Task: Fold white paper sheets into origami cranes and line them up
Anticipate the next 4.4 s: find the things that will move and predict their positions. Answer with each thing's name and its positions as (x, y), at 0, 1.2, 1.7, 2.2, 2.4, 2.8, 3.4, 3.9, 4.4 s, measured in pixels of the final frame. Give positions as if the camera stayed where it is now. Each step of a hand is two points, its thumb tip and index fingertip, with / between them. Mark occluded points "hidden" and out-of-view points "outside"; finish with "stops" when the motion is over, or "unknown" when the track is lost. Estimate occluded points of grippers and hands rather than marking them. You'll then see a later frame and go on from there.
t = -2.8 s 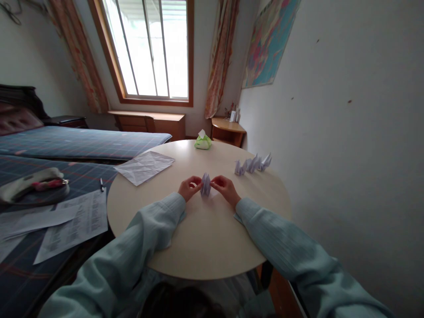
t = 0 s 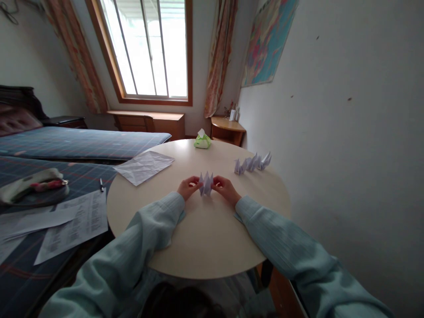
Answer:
left hand: (203, 184)/(202, 183) (195, 182)/(193, 182) (197, 183)/(194, 183) (204, 191)/(205, 186) (201, 185)/(202, 184) (199, 183)/(201, 180) stops

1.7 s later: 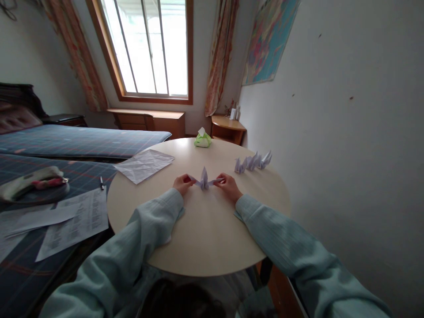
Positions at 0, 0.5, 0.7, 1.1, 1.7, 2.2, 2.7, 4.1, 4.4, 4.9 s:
left hand: (197, 182)/(194, 182) (204, 190)/(205, 185) (201, 184)/(202, 183) (199, 182)/(201, 178) (200, 183)/(202, 180) (200, 183)/(202, 183) (199, 181)/(200, 181) (194, 182)/(197, 184) (195, 184)/(198, 184) (199, 183)/(198, 182)

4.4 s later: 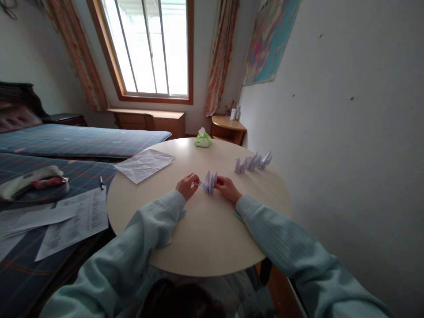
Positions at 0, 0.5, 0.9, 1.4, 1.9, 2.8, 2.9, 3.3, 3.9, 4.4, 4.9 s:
left hand: (195, 184)/(198, 184) (199, 183)/(198, 183) (201, 182)/(200, 182) (202, 181)/(200, 181) (202, 181)/(202, 181) (200, 182)/(202, 181) (199, 181)/(201, 182) (199, 181)/(199, 183) (200, 183)/(199, 182) (204, 181)/(201, 180) (204, 183)/(203, 181)

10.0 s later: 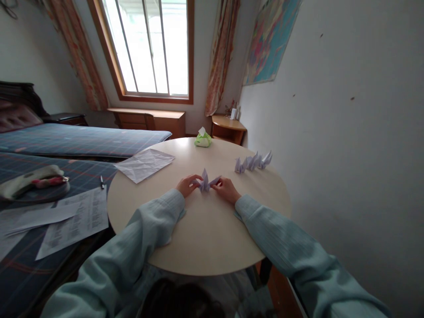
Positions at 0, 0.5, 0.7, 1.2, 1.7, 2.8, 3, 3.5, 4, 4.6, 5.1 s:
left hand: (200, 185)/(202, 182) (198, 184)/(204, 184) (198, 184)/(204, 185) (198, 184)/(204, 185) (202, 179)/(202, 186) (208, 190)/(206, 183) (206, 185)/(207, 183) (207, 188)/(207, 185) (210, 190)/(209, 187) (207, 189)/(209, 191) (202, 188)/(204, 191)
right hand: (212, 185)/(213, 186) (211, 185)/(211, 185) (211, 184)/(211, 185) (211, 185)/(211, 185) (209, 185)/(211, 187) (210, 185)/(210, 186) (210, 184)/(211, 186) (215, 175)/(211, 174) (210, 180)/(210, 179) (217, 175)/(218, 181) (218, 181)/(218, 179)

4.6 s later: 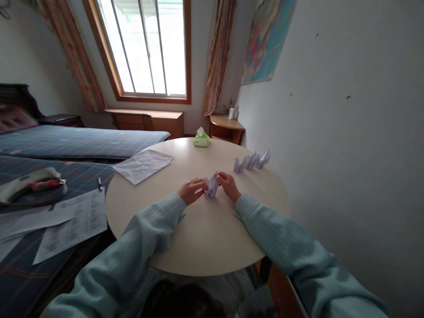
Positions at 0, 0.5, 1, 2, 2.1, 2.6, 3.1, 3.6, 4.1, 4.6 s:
white origami paper crane: (211, 186) (208, 187) (206, 184) (203, 184) (203, 185) (202, 185) (203, 184) (206, 181) (210, 179) (210, 180)
left hand: (206, 190)/(208, 193) (201, 190)/(203, 192) (196, 181)/(200, 182) (199, 179)/(193, 183) (200, 179)/(194, 182) (201, 181)/(195, 183) (198, 181)/(194, 182) (199, 181)/(200, 179) (202, 182)/(203, 181) (202, 181)/(201, 181)
right hand: (216, 176)/(217, 182) (217, 182)/(217, 180) (216, 179)/(217, 176) (212, 182)/(213, 179) (212, 182)/(213, 179) (212, 183)/(213, 180) (212, 183)/(213, 180) (214, 180)/(216, 177) (218, 177)/(218, 174) (217, 178)/(218, 175)

